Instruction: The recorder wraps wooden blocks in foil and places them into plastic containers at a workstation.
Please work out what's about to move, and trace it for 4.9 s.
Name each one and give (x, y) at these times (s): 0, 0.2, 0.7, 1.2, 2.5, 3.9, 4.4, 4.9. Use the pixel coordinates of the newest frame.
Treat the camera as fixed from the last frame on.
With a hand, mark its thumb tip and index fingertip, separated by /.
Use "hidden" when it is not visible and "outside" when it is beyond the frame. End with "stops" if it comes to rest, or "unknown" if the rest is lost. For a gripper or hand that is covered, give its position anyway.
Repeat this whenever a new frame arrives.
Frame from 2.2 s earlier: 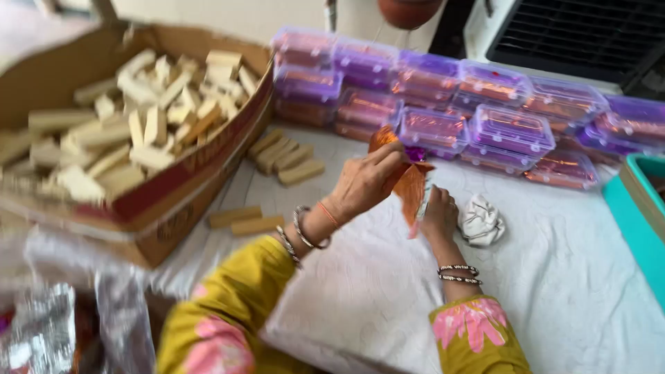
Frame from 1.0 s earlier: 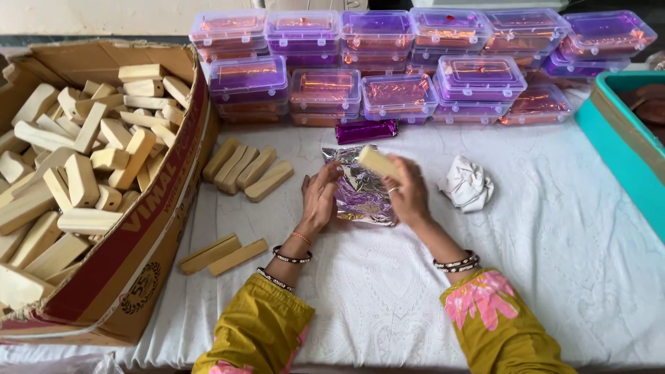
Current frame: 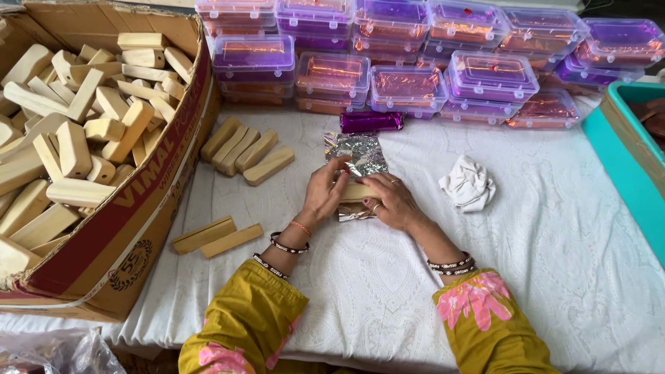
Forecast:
left hand: (343, 173)/(346, 156) (359, 196)/(361, 169) (371, 227)/(374, 201) (362, 194)/(360, 186) (355, 184)/(351, 179) (350, 176)/(348, 163) (362, 188)/(355, 177) (356, 187)/(355, 174)
right hand: (365, 201)/(363, 179) (370, 198)/(366, 175) (377, 188)/(368, 178) (370, 182)/(365, 175) (385, 172)/(379, 173) (372, 184)/(368, 175) (373, 180)/(367, 172) (375, 179)/(368, 171)

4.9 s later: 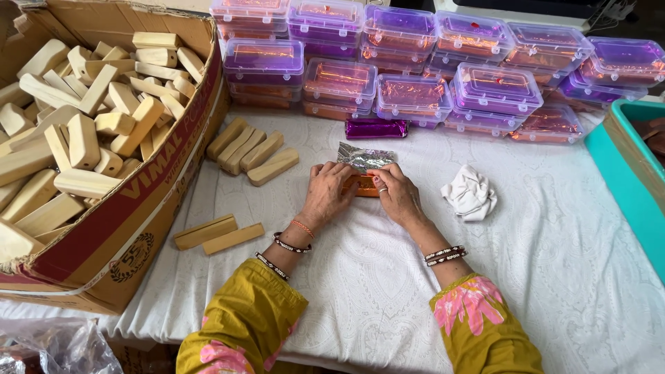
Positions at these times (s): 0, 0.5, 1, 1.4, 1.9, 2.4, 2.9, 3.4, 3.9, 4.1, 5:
orange and silver foil sheet: (365, 172) (365, 177) (361, 176) (361, 176) (359, 184) stops
left hand: (356, 188)/(355, 175) (356, 186)/(352, 180) (351, 199)/(353, 175) (349, 194)/(351, 170) (350, 184)/(345, 177) (350, 182)/(346, 183) (352, 181)/(352, 178) (354, 208)/(352, 173) (354, 193)/(348, 183) stops
right hand: (375, 180)/(368, 173) (378, 178)/(373, 178) (368, 189)/(375, 173) (368, 192)/(374, 172) (370, 183)/(374, 181) (372, 181)/(372, 183) (374, 179)/(372, 177) (366, 203)/(371, 178) (368, 190)/(372, 183) (369, 186)/(372, 186) (375, 183)/(371, 176)

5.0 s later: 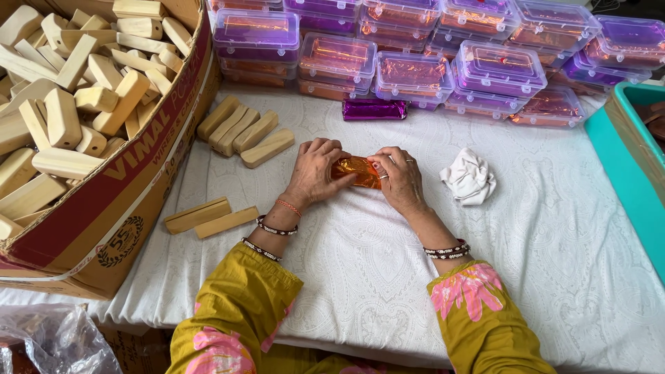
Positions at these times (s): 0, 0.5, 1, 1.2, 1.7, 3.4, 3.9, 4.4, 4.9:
orange and silver foil sheet: (357, 172) (358, 168) (357, 163) (359, 162) (364, 163) (366, 163) (366, 162) (359, 155) (338, 135)
clear plastic container with lid: hidden hidden hidden hidden hidden hidden hidden (637, 298) (427, 167)
left hand: (357, 174)/(347, 159) (351, 182)/(347, 154) (352, 173)/(346, 154) (347, 174)/(349, 154) (352, 173)/(351, 153) (353, 171)/(350, 152) (352, 170)/(350, 152) (348, 165)/(345, 148) (331, 143)/(321, 140)

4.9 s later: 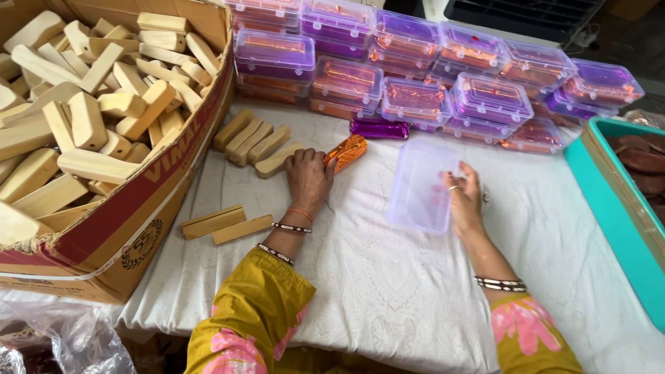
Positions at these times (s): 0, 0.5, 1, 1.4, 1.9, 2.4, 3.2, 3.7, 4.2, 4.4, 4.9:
orange and silver foil sheet: (344, 154) (351, 149) (360, 149) stops
clear plastic container with lid: (424, 187) (414, 192) (414, 188) (399, 190) (400, 191) (416, 197) (409, 206) (394, 193) (396, 200) (388, 188) (410, 219)
white wiping cloth: (481, 195) (481, 195) (481, 195) (481, 195) (478, 185) (404, 198) (431, 187) (455, 185) (470, 183) (469, 193) (474, 188)
left hand: (335, 161)/(325, 158) (332, 156)/(321, 155) (347, 160)/(334, 143) (382, 207)/(375, 174) (385, 207)/(365, 183) (389, 213)/(382, 193) (393, 214)/(388, 188) (372, 183)/(362, 161) (377, 193)/(373, 175) (364, 179)/(358, 166) (400, 216)/(392, 186)
right hand: (448, 177)/(458, 165) (438, 179)/(437, 174) (443, 179)/(441, 174) (439, 183)/(438, 187) (452, 193)/(460, 178) (374, 212)/(375, 189) (407, 200)/(403, 173) (448, 183)/(445, 171) (463, 174)/(447, 156) (450, 177)/(434, 160) (464, 177)/(441, 168)

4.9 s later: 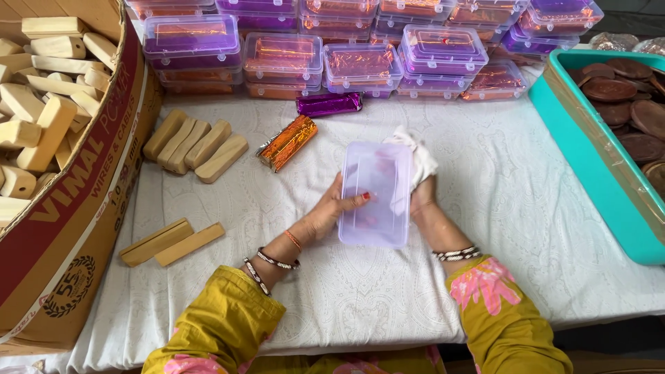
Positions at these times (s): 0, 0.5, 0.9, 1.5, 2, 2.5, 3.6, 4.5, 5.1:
clear plastic container with lid: (375, 194) (329, 157) (324, 154) (380, 181) (375, 179) (356, 173) (357, 174) (373, 195) (340, 162)
white wiping cloth: (418, 159) (376, 184) (380, 182) (335, 195) (414, 136) (400, 159) (394, 156) (411, 149) (394, 164)
left hand: (363, 194)/(352, 164) (321, 159)/(308, 137) (317, 159)/(282, 134) (364, 210)/(341, 151) (365, 202)/(340, 152) (332, 167)/(321, 143) (333, 169)/(325, 149) (360, 204)/(361, 176) (317, 160)/(300, 142)
right hand: (424, 142)/(401, 135) (370, 168)/(364, 145) (372, 165)/(371, 145) (329, 210)/(338, 172) (413, 140)/(415, 127) (409, 142)/(390, 132) (414, 139)/(391, 131) (423, 143)/(414, 164) (384, 158)/(382, 140)

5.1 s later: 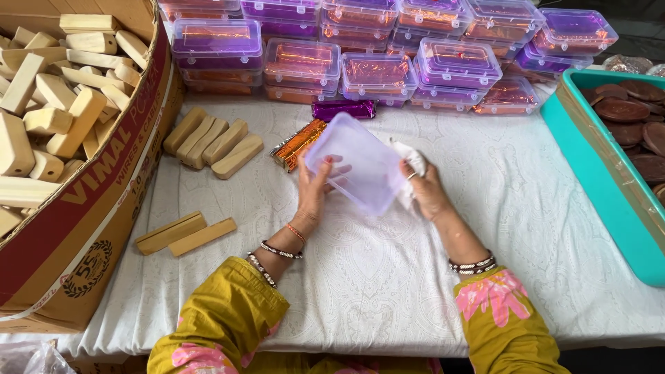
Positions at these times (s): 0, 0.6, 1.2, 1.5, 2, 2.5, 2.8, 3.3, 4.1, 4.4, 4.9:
clear plastic container with lid: (355, 164) (387, 176) (375, 181) (381, 178) (364, 162) (372, 161) (344, 142) (367, 168) (362, 156) (362, 160) (391, 160)
white wiping cloth: (408, 169) (366, 187) (403, 154) (424, 149) (412, 174) (406, 183) (376, 194) (440, 157) (455, 160) stops
left hand: (334, 161)/(317, 143) (363, 191)/(345, 151) (366, 190)/(345, 153) (360, 187)/(345, 152) (339, 166)/(319, 153) (356, 174)/(344, 153) (331, 157)/(316, 141) (343, 172)/(342, 150) (356, 173)/(313, 131) (350, 171)/(312, 133) (377, 207)/(343, 139)
right hand: (399, 162)/(398, 145) (359, 202)/(361, 173) (410, 160)/(412, 139) (435, 149)/(421, 137) (430, 153)/(411, 138) (411, 160)/(393, 148) (378, 175)/(366, 163) (428, 166)/(450, 130) (390, 193)/(397, 160) (397, 179)/(397, 165) (435, 147)/(419, 153)

